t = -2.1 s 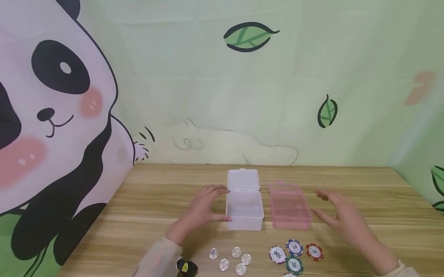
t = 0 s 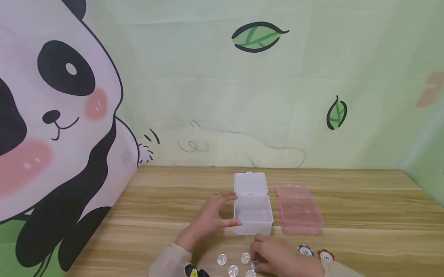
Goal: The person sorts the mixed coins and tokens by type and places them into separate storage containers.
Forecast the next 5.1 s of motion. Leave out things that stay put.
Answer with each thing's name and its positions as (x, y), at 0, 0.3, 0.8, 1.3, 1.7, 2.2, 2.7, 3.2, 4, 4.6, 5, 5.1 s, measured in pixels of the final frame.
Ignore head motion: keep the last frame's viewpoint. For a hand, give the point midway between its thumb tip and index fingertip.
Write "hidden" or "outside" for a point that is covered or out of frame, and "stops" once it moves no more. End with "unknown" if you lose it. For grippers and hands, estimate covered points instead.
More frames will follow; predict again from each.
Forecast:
silver coin: (255, 265) (254, 265) (255, 264) (255, 262) (254, 244) (248, 214) (243, 215) (241, 218) hidden hidden hidden hidden
right hand: (248, 255) (249, 255) (249, 254) (250, 252) (251, 235) (245, 209) (239, 208) (238, 211) (239, 211) (237, 205) (241, 209) (243, 215)

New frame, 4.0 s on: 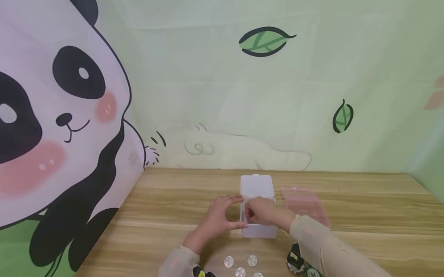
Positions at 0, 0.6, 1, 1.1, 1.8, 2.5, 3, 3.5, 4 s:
right hand: (246, 213) (244, 208) (248, 212) (250, 218) (255, 253) (255, 267) stops

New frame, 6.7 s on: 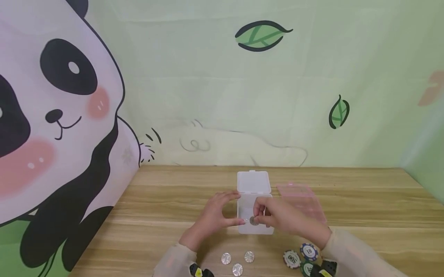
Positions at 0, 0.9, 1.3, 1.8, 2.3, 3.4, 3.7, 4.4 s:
right hand: (250, 212) (247, 206) (247, 209) (249, 210) (248, 207) (248, 210) (248, 216) (246, 233)

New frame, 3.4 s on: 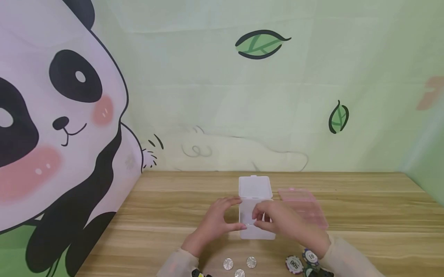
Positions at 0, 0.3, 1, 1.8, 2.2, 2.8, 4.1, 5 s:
right hand: (250, 215) (250, 221) (248, 239) (246, 249) (247, 252) (245, 253) (245, 252) (246, 248)

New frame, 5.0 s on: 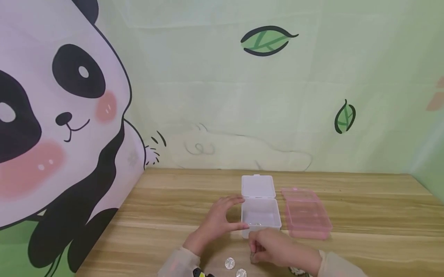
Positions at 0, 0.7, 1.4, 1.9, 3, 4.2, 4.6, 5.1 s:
silver coin: (252, 257) (256, 242) (257, 218) (256, 216) (257, 220) hidden (261, 222) (261, 222)
right hand: (248, 248) (253, 231) (253, 210) (252, 208) (254, 211) (254, 209) (255, 210) (251, 222)

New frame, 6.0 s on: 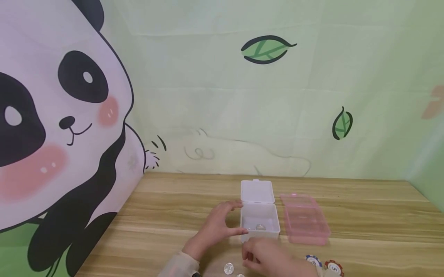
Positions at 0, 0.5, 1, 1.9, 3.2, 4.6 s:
silver coin: (241, 275) (241, 275) (240, 276) (240, 276) (241, 269) (251, 222)
right hand: (241, 253) (237, 264) (238, 264) (237, 267) (240, 258) (248, 213)

